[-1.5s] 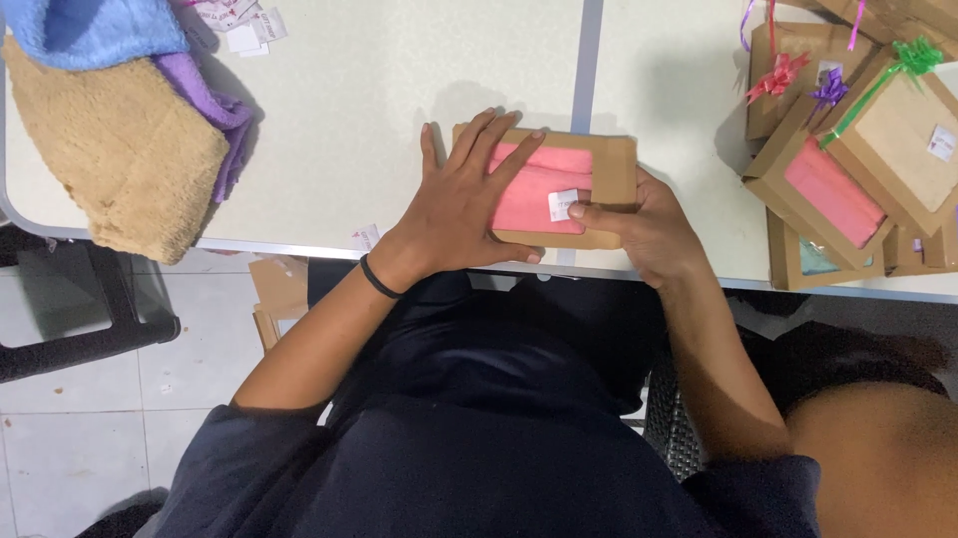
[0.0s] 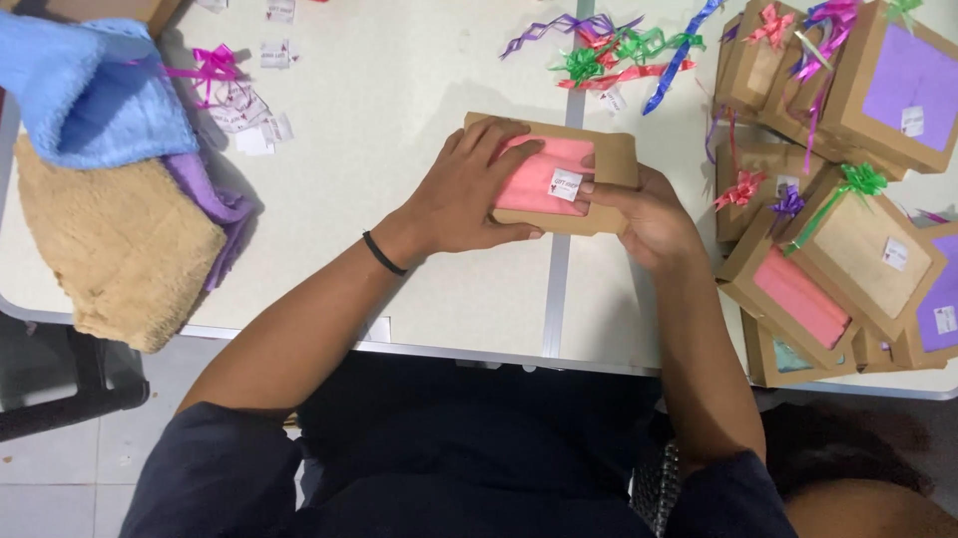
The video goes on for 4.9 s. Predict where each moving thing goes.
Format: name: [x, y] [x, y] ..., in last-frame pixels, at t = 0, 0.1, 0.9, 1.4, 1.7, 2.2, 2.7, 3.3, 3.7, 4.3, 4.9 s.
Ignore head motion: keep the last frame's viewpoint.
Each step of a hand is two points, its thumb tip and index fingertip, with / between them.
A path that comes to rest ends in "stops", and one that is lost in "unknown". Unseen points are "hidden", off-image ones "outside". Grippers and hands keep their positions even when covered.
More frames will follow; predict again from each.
brown cardboard window box: [548, 175] [548, 175] [547, 174] [551, 171] [549, 169] [551, 169] [552, 168] [533, 155] [511, 139] [532, 146] [531, 189]
folded pink towel: [542, 175] [542, 175] [543, 174] [546, 171] [546, 169] [546, 169] [546, 168] [528, 152] [503, 129] [525, 148] [538, 164]
small white gift label: [564, 184] [565, 183] [552, 171] [554, 171] [552, 168] [549, 166] [546, 173] [524, 162] [514, 144] hidden hidden
left hand: [537, 234]/[542, 150] [539, 233]/[542, 151] [541, 232]/[545, 151] [542, 232]/[527, 166] [541, 230]/[529, 161] [544, 227]/[524, 165] [538, 227]/[534, 167] [509, 218]/[535, 155] [512, 224]/[533, 154] [499, 194]/[502, 103] [531, 184]/[527, 140]
right hand: [578, 189]/[581, 166] [581, 187]/[583, 163] [599, 166]/[589, 155] [600, 168]/[596, 157] [609, 163]/[592, 150] [616, 162]/[588, 148] [617, 162]/[608, 152] [604, 165]/[613, 137] [619, 143]/[593, 146] [561, 162]/[586, 121] [578, 188]/[636, 138]

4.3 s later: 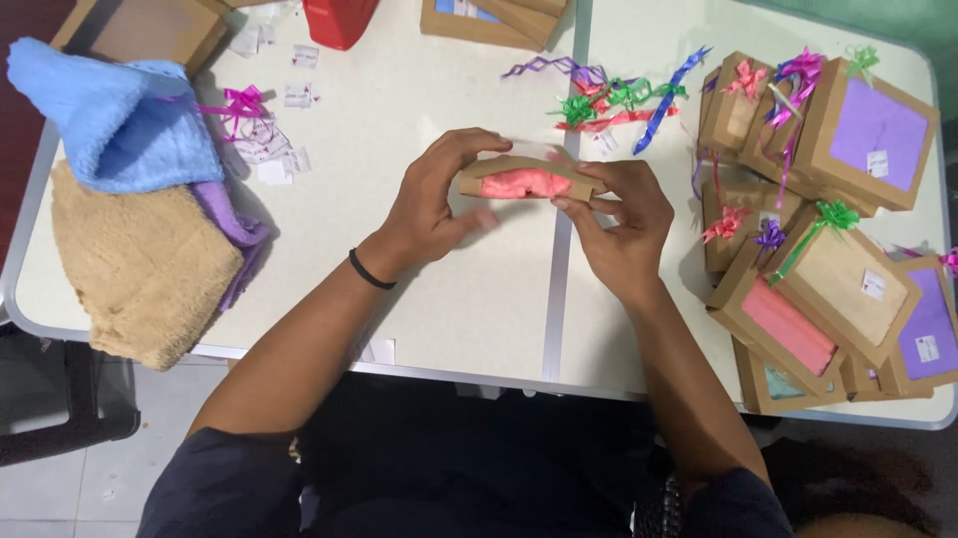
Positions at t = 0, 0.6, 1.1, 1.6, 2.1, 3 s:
brown cardboard window box: [531, 182] [531, 221] [541, 218] [541, 233] [537, 235] [535, 254]
left hand: [502, 224]/[505, 144] [531, 216]/[527, 177] [522, 204]/[521, 172] [539, 225]/[534, 190] [533, 219]/[522, 188] [533, 238]/[528, 217]
right hand: [557, 197]/[580, 162] [574, 221]/[625, 177] [607, 217]/[603, 196] [624, 217]/[608, 201] [622, 224]/[602, 208] [595, 277]/[575, 230]

